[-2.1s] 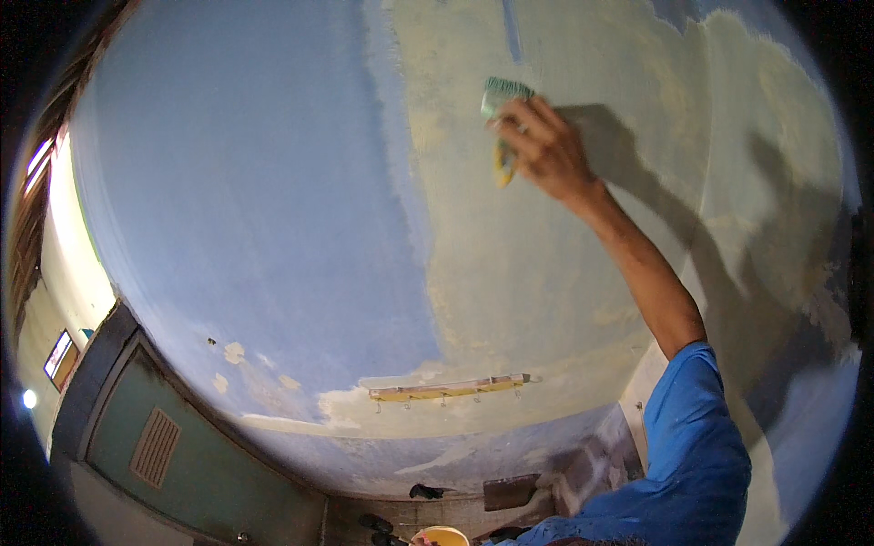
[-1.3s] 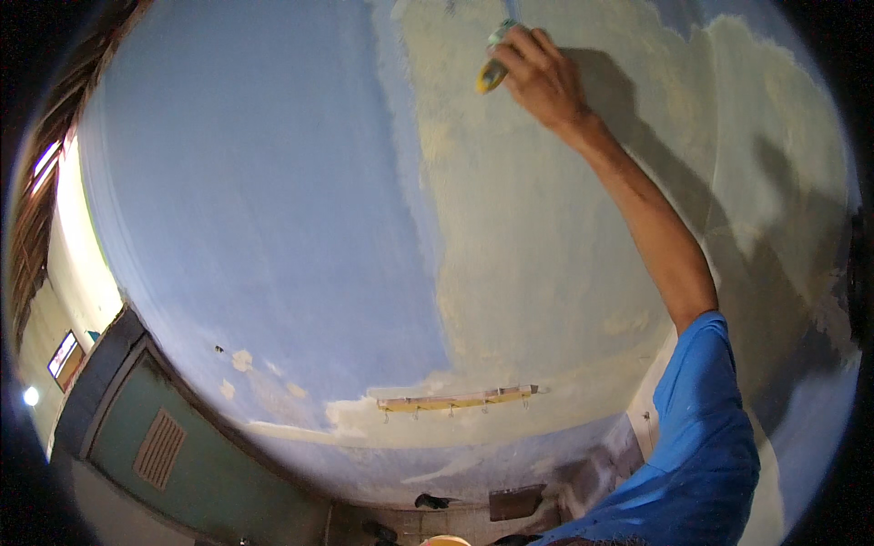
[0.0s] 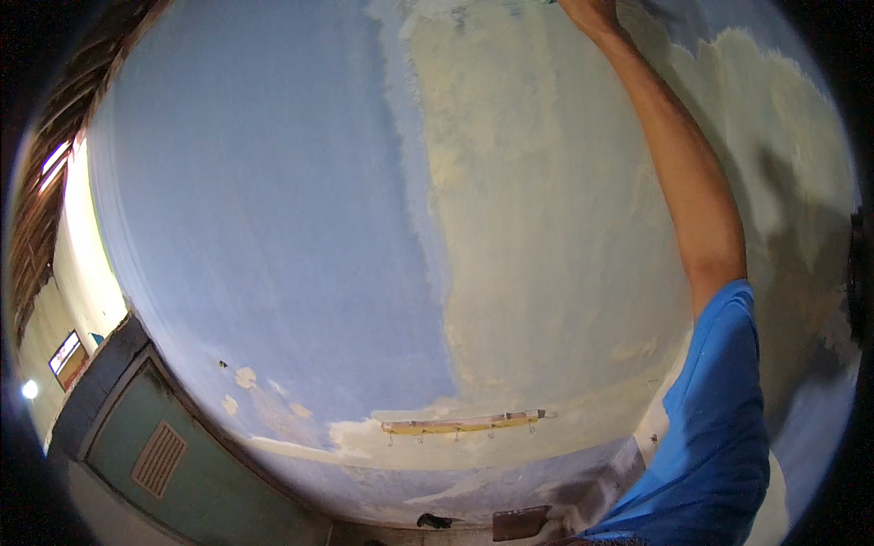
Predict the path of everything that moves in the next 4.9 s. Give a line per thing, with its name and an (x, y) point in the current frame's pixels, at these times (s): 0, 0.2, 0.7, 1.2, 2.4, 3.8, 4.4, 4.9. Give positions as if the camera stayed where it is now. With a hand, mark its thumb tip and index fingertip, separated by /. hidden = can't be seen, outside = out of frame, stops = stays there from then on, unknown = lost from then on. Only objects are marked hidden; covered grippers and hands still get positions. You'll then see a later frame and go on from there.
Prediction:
paintbrush with yellow handle: (516, 14) (514, 6) outside (582, 69) (603, 162) hidden (465, 10) (459, 12)
right hand: outside (515, 9)/outside outside (582, 81)/(576, 65) (609, 170)/(593, 151) outside outside (471, 18)/(455, 7)

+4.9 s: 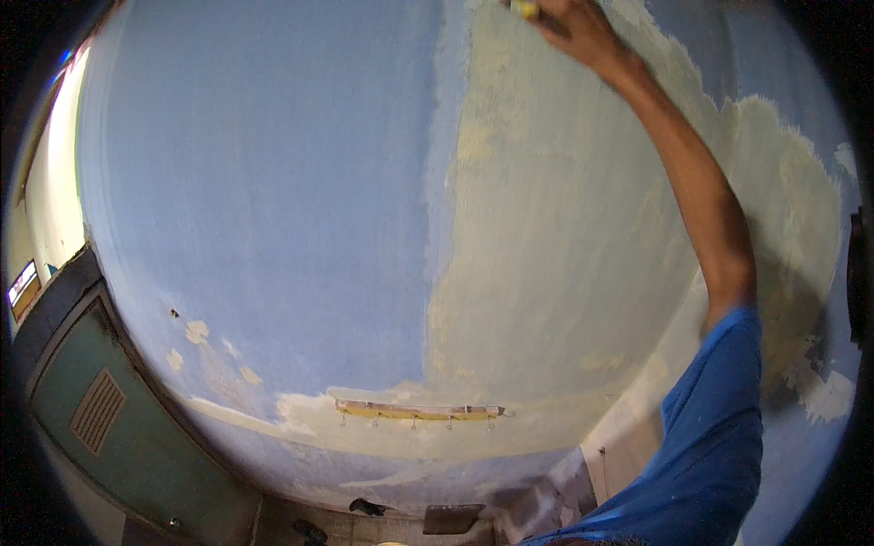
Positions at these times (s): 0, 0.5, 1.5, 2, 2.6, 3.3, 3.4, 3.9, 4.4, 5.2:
paintbrush with yellow handle: (519, 7) (507, 130) (537, 135) (567, 135) (595, 70) (598, 99) (598, 41) (603, 111) (596, 48) (527, 103)
left hand: outside/(386, 545) outside outside outside/(376, 545) outside (371, 539)/outside (372, 533)/(382, 544) (368, 534)/(377, 545) (370, 530)/(378, 542) (381, 527)/(388, 539)
right hand: (527, 15)/(517, 1) (499, 142)/(492, 124) (537, 145)/(530, 127) (574, 146)/(568, 130) (620, 52)/(632, 61) (588, 107)/(583, 93) (611, 35)/(617, 34) (612, 125)/(603, 111) (614, 44)/(615, 40) (526, 110)/(529, 99)

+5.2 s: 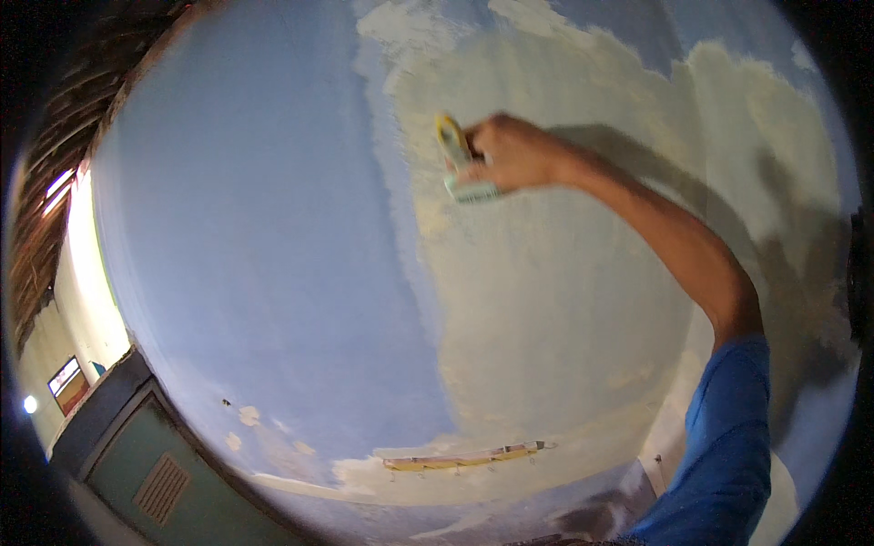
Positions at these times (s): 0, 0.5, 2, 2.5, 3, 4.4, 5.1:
paintbrush with yellow handle: (462, 164) hidden outside outside (464, 543) (473, 481) (415, 315)
left hand: outside outside outside (427, 543)/outside (421, 545)/outside outside outside
right hand: (461, 172)/(463, 158) (456, 134)/(460, 125) outside outside outside (490, 466)/(482, 470) (413, 324)/(405, 309)

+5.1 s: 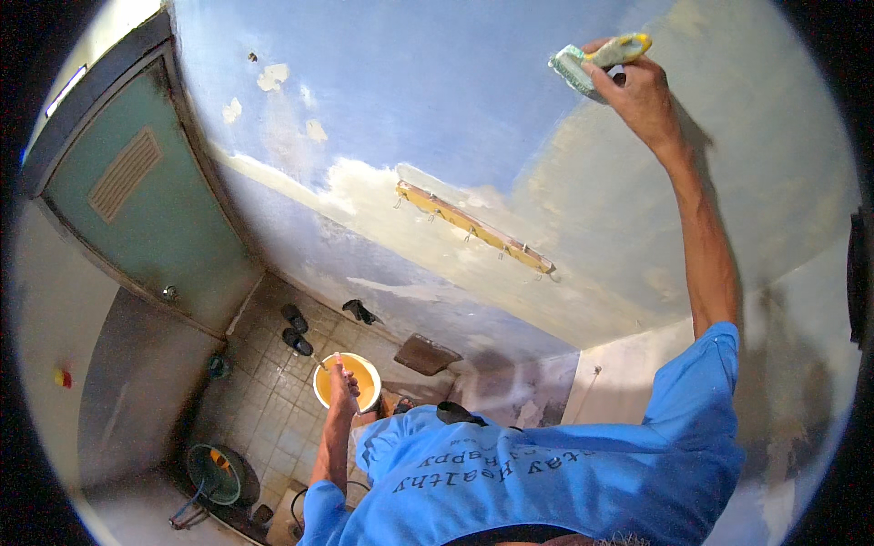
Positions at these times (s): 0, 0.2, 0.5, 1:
paintbrush with yellow handle: (598, 63) (634, 23) (587, 66) (552, 103)
right hand: (590, 68)/(590, 51) (629, 29)/(625, 22) (599, 71)/(580, 48) (552, 117)/(550, 97)

